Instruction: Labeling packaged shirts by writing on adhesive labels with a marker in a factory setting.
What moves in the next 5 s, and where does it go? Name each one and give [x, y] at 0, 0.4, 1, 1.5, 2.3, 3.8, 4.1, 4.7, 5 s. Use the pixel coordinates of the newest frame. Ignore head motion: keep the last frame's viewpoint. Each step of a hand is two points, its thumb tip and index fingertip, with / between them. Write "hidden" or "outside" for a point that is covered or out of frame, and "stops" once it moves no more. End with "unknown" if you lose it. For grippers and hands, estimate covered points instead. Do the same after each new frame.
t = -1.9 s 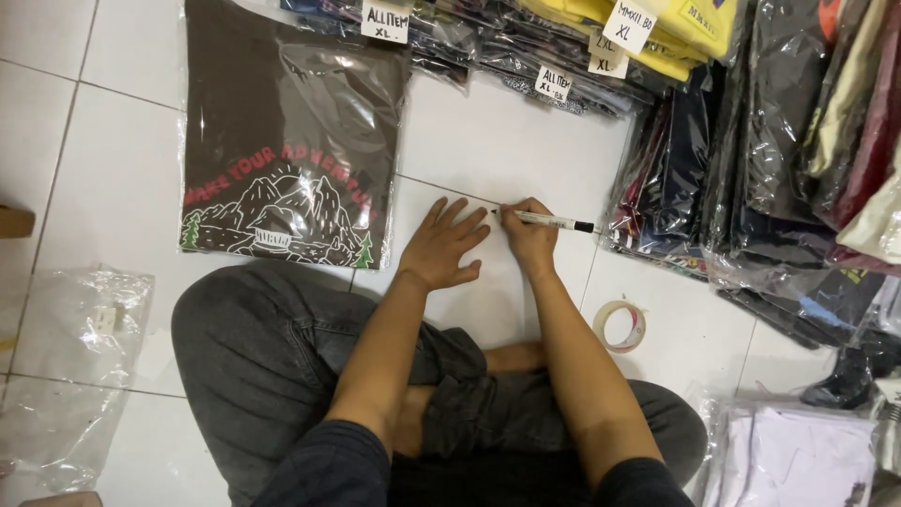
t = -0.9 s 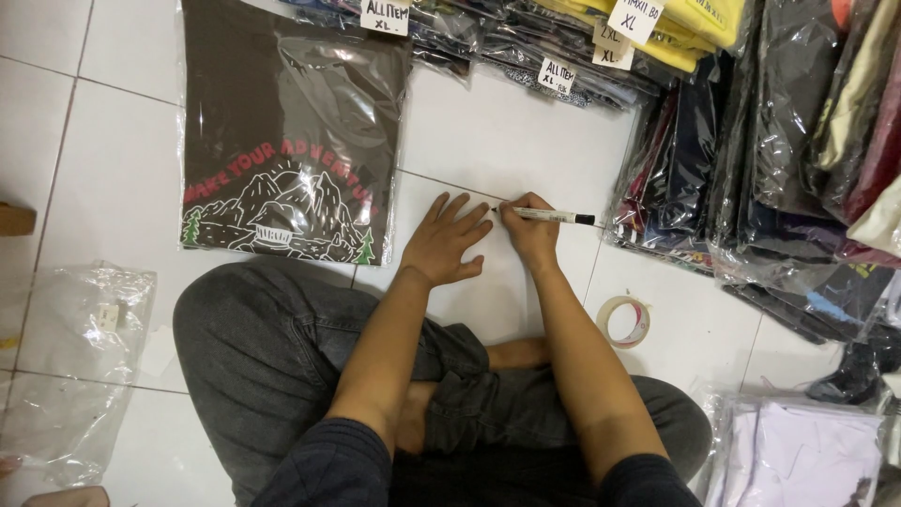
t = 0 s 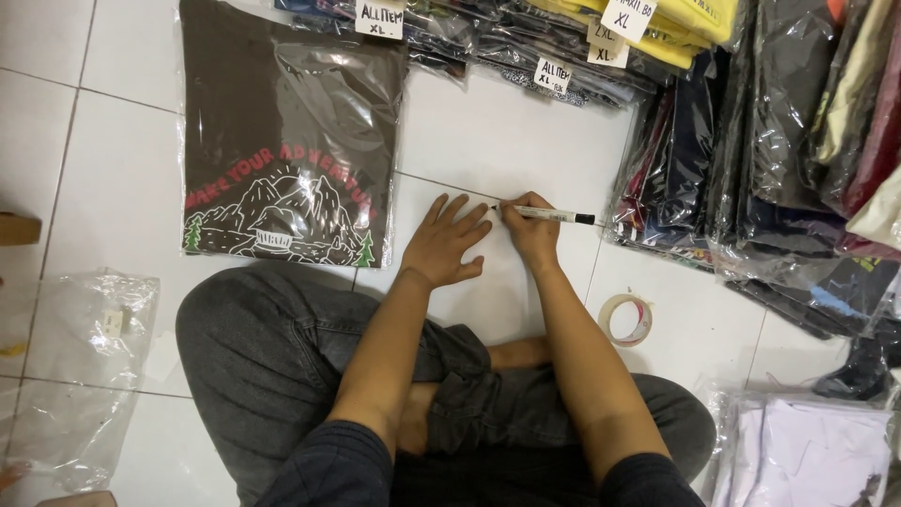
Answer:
right hand: [502, 208]/[507, 214] [501, 210]/[507, 216] [502, 209]/[508, 215] [521, 202]/[525, 214] [504, 211]/[511, 213] stops

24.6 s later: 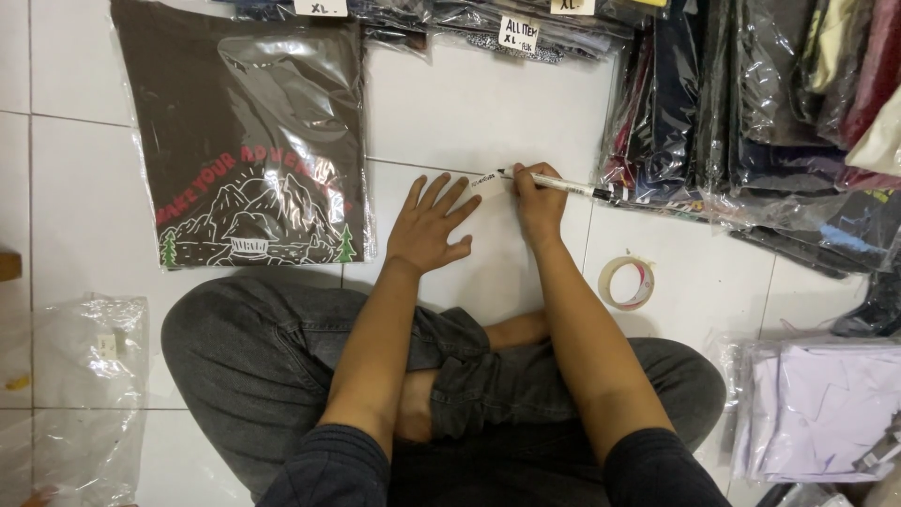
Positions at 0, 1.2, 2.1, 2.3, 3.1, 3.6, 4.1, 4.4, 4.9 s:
white marker with black cap: [559, 183] [547, 181] [540, 192] [536, 189] stops
right hand: [517, 169]/[517, 184] [503, 175]/[509, 188] [496, 184]/[502, 181] [489, 183]/[497, 185] [486, 188]/[496, 192] [487, 190]/[496, 193] [489, 188]/[496, 192] stops

